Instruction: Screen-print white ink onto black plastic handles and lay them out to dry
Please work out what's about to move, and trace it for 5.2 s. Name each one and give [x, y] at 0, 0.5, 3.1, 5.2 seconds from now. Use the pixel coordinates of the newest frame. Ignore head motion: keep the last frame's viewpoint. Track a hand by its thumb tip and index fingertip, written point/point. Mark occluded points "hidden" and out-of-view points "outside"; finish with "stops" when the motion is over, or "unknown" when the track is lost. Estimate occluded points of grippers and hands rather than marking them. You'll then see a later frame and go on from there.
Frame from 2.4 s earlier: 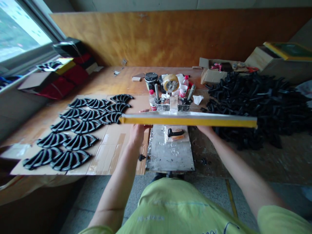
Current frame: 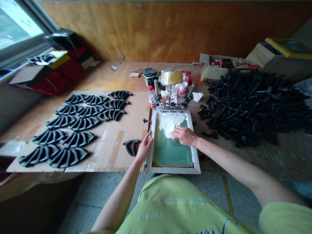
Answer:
screen-printing frame with green mesh: [173, 141] [174, 141] hidden [178, 113]
small flat squeegee: [172, 135] [171, 118] [175, 113] [181, 102]
right hand: [177, 134]/[174, 135] [170, 123]/[168, 116] [174, 116]/[172, 113] [214, 126]/[212, 126]

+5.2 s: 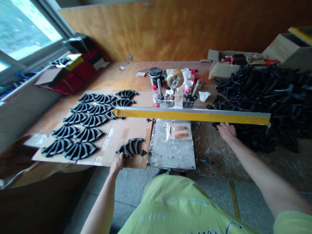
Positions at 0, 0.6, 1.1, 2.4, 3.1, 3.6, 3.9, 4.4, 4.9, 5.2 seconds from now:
screen-printing frame with green mesh: [183, 113] [182, 111] hidden [179, 131] [181, 113] [181, 113] [181, 113] [180, 119] [176, 142] [175, 142]
small flat squeegee: [179, 99] [179, 99] [179, 99] [179, 99] [179, 99] [179, 99] [179, 99] [179, 99] [179, 99] [179, 117]
black plastic handle: [217, 125] [174, 131] hidden hidden [149, 147] [137, 150] [129, 152] [116, 155] stops
black plastic handle: hidden hidden hidden hidden hidden [220, 127] [182, 130] [174, 132] hidden hidden
right hand: [221, 128]/[218, 128] [178, 134]/[175, 132] [189, 113]/[188, 105] [196, 104]/[196, 99] [191, 136]/[188, 135] [227, 131]/[223, 132] [190, 131]/[185, 129] [178, 135]/[176, 131] [182, 114]/[180, 106] [180, 119]/[178, 119]

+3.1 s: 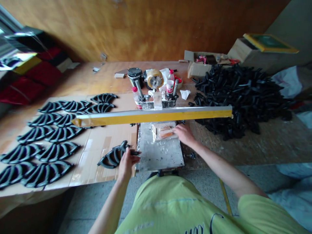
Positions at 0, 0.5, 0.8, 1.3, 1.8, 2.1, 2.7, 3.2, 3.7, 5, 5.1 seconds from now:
screen-printing frame with green mesh: [157, 115] [157, 115] [157, 115] [161, 119] [162, 143] [162, 143] [162, 142] [162, 142] [163, 109] stops
small flat squeegee: [157, 99] [157, 99] [157, 99] [157, 99] [157, 99] [157, 118] [155, 131] [155, 100] stops
black plastic handle: [105, 162] [105, 162] [105, 162] [105, 162] [105, 162] [105, 162] [105, 162] [105, 162] [105, 162] [97, 170] [97, 169]
black plastic handle: [134, 153] [120, 159] [110, 163] [95, 169] [95, 169] [95, 169] [95, 169] [95, 169] [95, 169] [87, 179] [86, 177]
black plastic handle: hidden [201, 121] [167, 129] [159, 133] hidden hidden hidden hidden [161, 131] [126, 129] [127, 131]
right hand: [177, 134]/[174, 133] [207, 125]/[204, 126] [175, 130]/[170, 128] [164, 135]/[161, 131] [165, 114]/[162, 106] [164, 119]/[162, 119] [162, 133]/[159, 134] [166, 104]/[166, 96] [166, 133]/[165, 130] [123, 136]/[124, 135] [121, 141]/[121, 140]

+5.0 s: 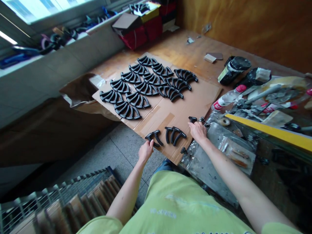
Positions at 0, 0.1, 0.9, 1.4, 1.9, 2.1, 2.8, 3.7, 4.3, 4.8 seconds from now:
black plastic handle: [179, 137] [179, 137] [184, 137] [182, 137] [180, 136] [177, 134] [170, 106] [173, 108] stops
black plastic handle: [174, 135] [174, 135] [177, 133] [175, 133] [174, 133] [172, 129] [167, 102] [203, 99] hidden hidden
black plastic handle: [168, 135] [168, 135] [168, 135] [168, 133] [168, 131] [166, 128] [163, 99] [200, 97] hidden hidden
black plastic handle: [157, 136] [158, 136] [162, 133] [162, 131] [162, 130] [161, 126] [158, 98] [197, 96] hidden hidden
black plastic handle: [150, 138] [151, 137] [155, 132] [155, 132] [155, 131] [156, 127] [153, 98] [194, 96] hidden hidden
black plastic handle: [193, 120] [192, 122] [192, 122] [192, 122] [192, 122] [192, 122] [192, 122] [197, 155] [199, 160] [201, 165]
white wiping rag: [289, 129] [289, 129] [289, 129] [289, 129] [289, 129] [289, 129] [289, 129] [289, 129] [287, 128] [251, 174]
left hand: [153, 140]/[153, 147] [153, 139]/[153, 147] [162, 140]/[161, 136] [164, 139]/[163, 135] [174, 144]/[170, 135] [172, 141]/[169, 134] [168, 111]/[164, 104] [205, 149]/[197, 149] unknown
right hand: [190, 126]/[189, 124] [188, 130]/[185, 128] [172, 142]/[172, 140] [171, 143]/[170, 139] [175, 142]/[175, 138] [173, 141]/[173, 136] [186, 132]/[183, 126] [293, 159]/[288, 156] [299, 133]/[297, 131] [271, 182]/[262, 174]

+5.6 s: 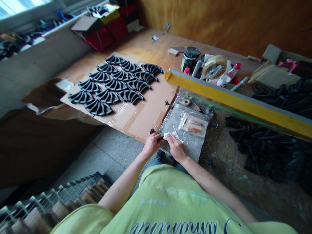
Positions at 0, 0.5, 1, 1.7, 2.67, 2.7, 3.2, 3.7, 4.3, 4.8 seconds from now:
black plastic handle: [161, 138] [163, 137] [165, 138] [164, 138] [212, 138] [216, 137] [225, 121] hidden hidden hidden
white wiping rag: [171, 136] [175, 142] [171, 148] [184, 152] [214, 94] stops
bunch of black plastic handles: hidden hidden hidden hidden [256, 145] [256, 145] [256, 145] [257, 153] [252, 154] [259, 155]
left hand: [162, 140]/[164, 138] [162, 140]/[163, 138] [162, 140]/[163, 138] [161, 140]/[162, 138] [218, 139]/[211, 138] [222, 137]/[215, 136] [229, 122]/[227, 120] [232, 129]/[230, 126] [229, 139]/[228, 135] [231, 150]/[232, 144]
right hand: [172, 145]/[165, 138] [179, 139]/[176, 134] [171, 145]/[174, 145] [183, 148]/[187, 149] [246, 105]/[249, 102] [246, 107]/[249, 104] [238, 131]/[235, 125] outside [277, 168]/[274, 167] [271, 165]/[276, 159]

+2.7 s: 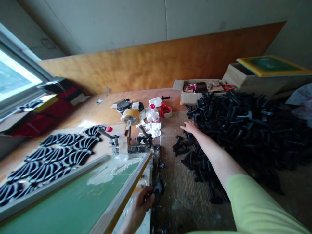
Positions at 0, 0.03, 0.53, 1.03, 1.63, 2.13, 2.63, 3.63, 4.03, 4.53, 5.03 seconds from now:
screen-printing frame with green mesh: [85, 195] [85, 195] [85, 195] [85, 195] [85, 195] [85, 195] [85, 195] [102, 219] [128, 200] [133, 197] [134, 196]
small flat squeegee: [123, 146] [123, 146] [123, 146] [123, 146] [123, 146] [123, 146] [123, 146] [123, 146] [125, 163] [113, 194] [105, 207]
black plastic handle: [156, 189] [161, 183] [174, 151] hidden hidden hidden hidden hidden hidden hidden hidden
bunch of black plastic handles: [207, 162] [207, 162] [207, 162] [211, 174] [205, 180] [199, 190] [172, 202] stops
left hand: [153, 193]/[153, 191] [157, 187]/[157, 186] [172, 153]/[172, 151] [179, 159]/[179, 155] [179, 174]/[178, 168] [175, 196]/[176, 185] [115, 220]/[124, 209] [45, 211]/[75, 201] [91, 208]/[101, 190] [92, 207]/[103, 191] [89, 209]/[101, 193]
right hand: [181, 128]/[183, 124] [182, 129]/[184, 125] [183, 159]/[180, 152] [268, 172]/[274, 173] [233, 182]/[234, 179] [220, 190]/[223, 174] [160, 190]/[161, 184] [153, 169]/[153, 161] [124, 167]/[124, 163] [120, 193]/[119, 192] [115, 201]/[116, 200]

